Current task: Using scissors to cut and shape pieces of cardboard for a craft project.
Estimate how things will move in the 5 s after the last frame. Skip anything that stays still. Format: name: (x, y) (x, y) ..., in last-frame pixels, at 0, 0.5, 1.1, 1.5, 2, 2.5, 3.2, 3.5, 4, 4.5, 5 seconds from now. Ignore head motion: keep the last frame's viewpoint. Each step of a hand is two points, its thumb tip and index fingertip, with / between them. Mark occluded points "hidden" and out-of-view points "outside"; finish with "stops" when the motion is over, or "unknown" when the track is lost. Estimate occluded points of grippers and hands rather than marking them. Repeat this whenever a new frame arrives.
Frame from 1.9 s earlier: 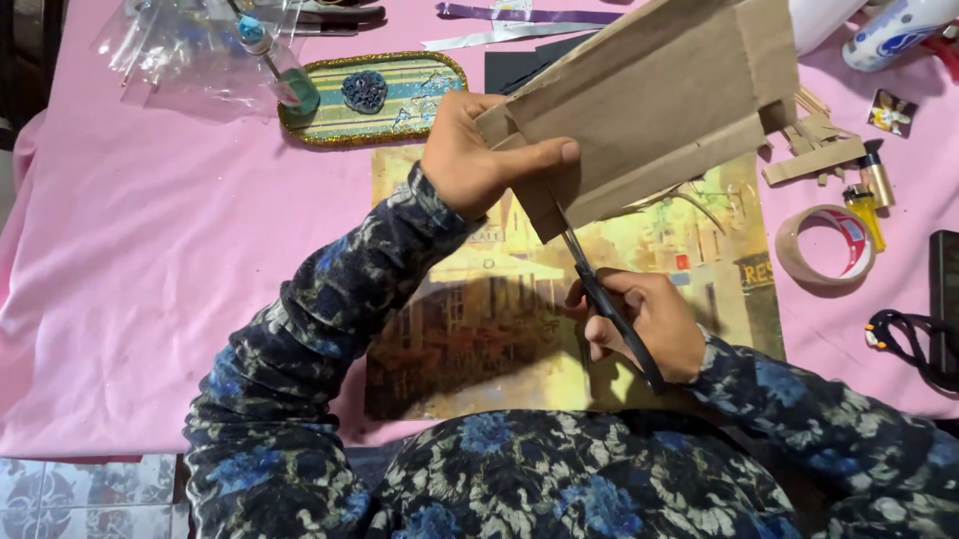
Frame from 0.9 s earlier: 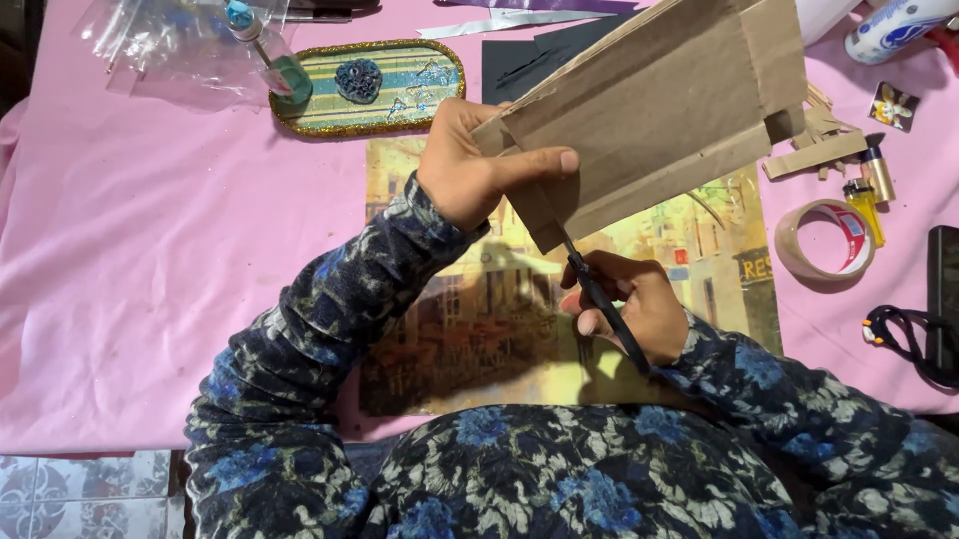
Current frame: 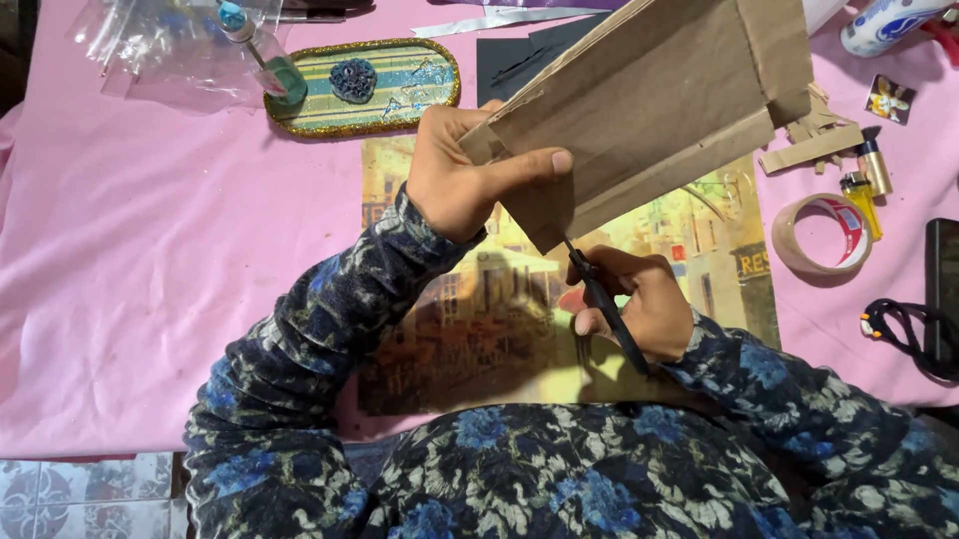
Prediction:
black-handled scissors: (586, 273) (585, 275) (584, 273) (685, 243) (650, 241) (651, 239) (648, 233) (645, 232) (718, 137) (799, 91) (639, 320)
stack of brown cardboard pieces: (647, 117) (653, 119) (638, 114) (539, 106) (529, 160) (523, 161) (534, 151) (528, 154) (545, 243) (572, 125) (533, 64)
left hand: (569, 158)/(498, 188) (562, 170)/(522, 182) (568, 164)/(531, 186) (460, 168)/(435, 151) (464, 213)/(450, 194) (457, 213)/(445, 196) (493, 223)/(475, 209) (477, 212)/(458, 202) (496, 235)/(487, 222) (527, 189)/(544, 165) (525, 131)/(507, 122)
right hand: (566, 323)/(572, 282) (569, 326)/(582, 299) (566, 338)/(572, 306) (688, 319)/(634, 260) (644, 316)/(621, 272) (639, 306)/(627, 264) (621, 291)/(630, 263) (618, 296)/(619, 260) (638, 227)/(657, 161) (677, 138)/(724, 119) (622, 364)/(611, 323)

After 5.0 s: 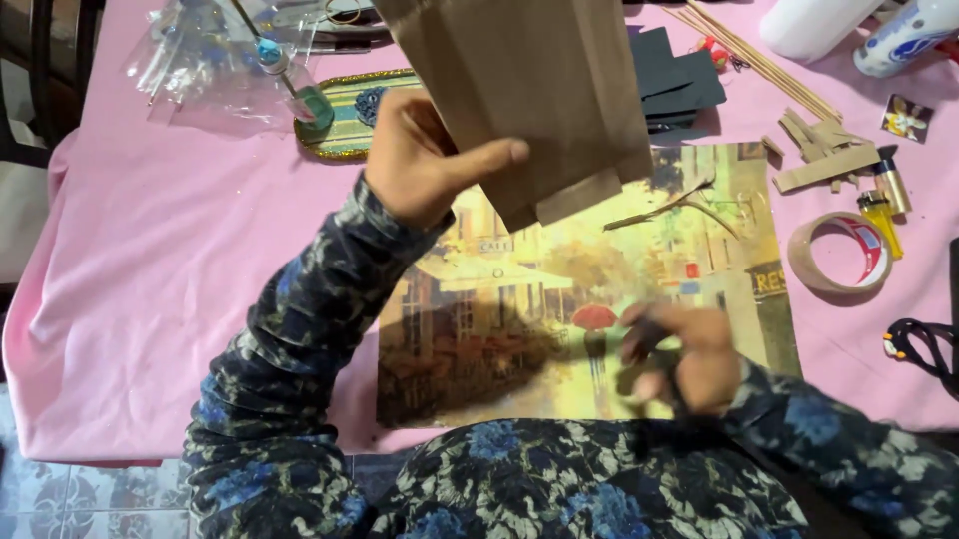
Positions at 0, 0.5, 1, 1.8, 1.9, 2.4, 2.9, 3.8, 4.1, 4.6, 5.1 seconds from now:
black-handled scissors: (647, 332) (594, 275) (594, 274) (599, 271) (599, 272) (611, 267) (720, 184) (618, 205) (638, 188) (625, 217) (597, 230)
stack of brown cardboard pieces: (532, 87) (581, 97) (594, 88) (598, 92) (596, 92) (586, 84) (568, 172) (490, 96) (476, 108) (456, 104) (428, 275)
left hand: (526, 151)/(509, 142) (564, 155)/(557, 140) (561, 150)/(542, 94) (547, 145)/(536, 125) (540, 138)/(528, 123) (522, 119)/(512, 110) (531, 213)/(518, 202) (486, 138)/(476, 127) (490, 143)/(482, 137) (471, 130)/(463, 115) (410, 268)/(392, 252)
right hand: (630, 377)/(619, 335) (575, 325)/(574, 299) (577, 323)/(572, 293) (580, 313)/(578, 289) (584, 319)/(577, 290) (592, 301)/(580, 277) (639, 223)/(664, 200) (583, 222)/(599, 208) (600, 209)/(618, 198) (590, 244)/(616, 216) (578, 276)/(603, 228)

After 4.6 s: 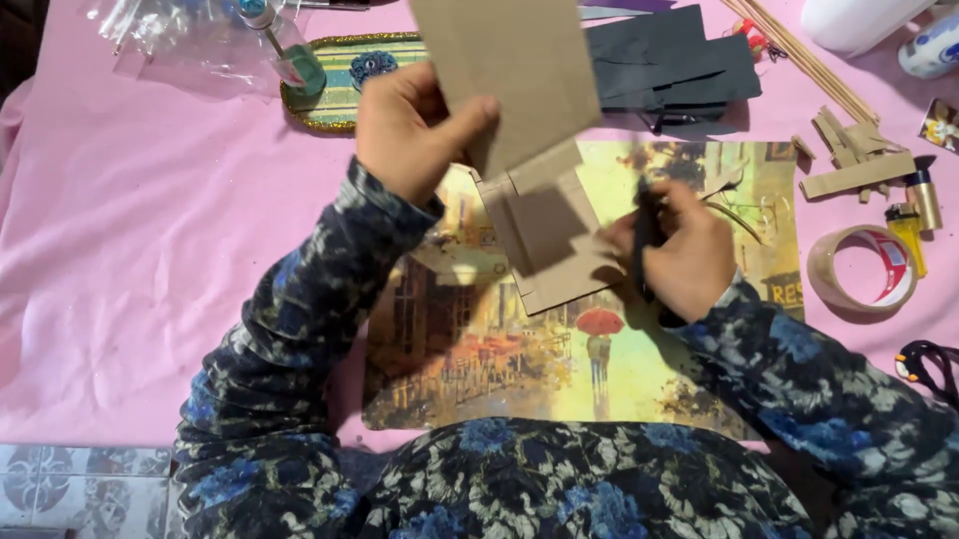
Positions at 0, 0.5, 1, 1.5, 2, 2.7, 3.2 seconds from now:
black-handled scissors: (644, 210) (612, 221) (615, 226) (684, 180) (846, 72) (694, 190) (575, 258)
stack of brown cardboard pieces: (506, 72) (441, 257) (442, 313) stops
brown cardboard piece: (548, 240) (548, 240) (548, 240) (571, 183) (646, 142) (489, 56) (517, 80)
left hand: (496, 107)/(488, 91) (418, 249)/(400, 231) (470, 252)/(419, 195) (533, 186)/(495, 149) (549, 187)/(553, 149) (501, 127)/(475, 132) (511, 143)/(487, 147)
right hand: (606, 235)/(635, 208) (589, 267)/(619, 219) (597, 278)/(632, 225) (637, 233)/(660, 183) (724, 141)/(767, 91) (651, 232)/(649, 197) (561, 300)/(557, 275)

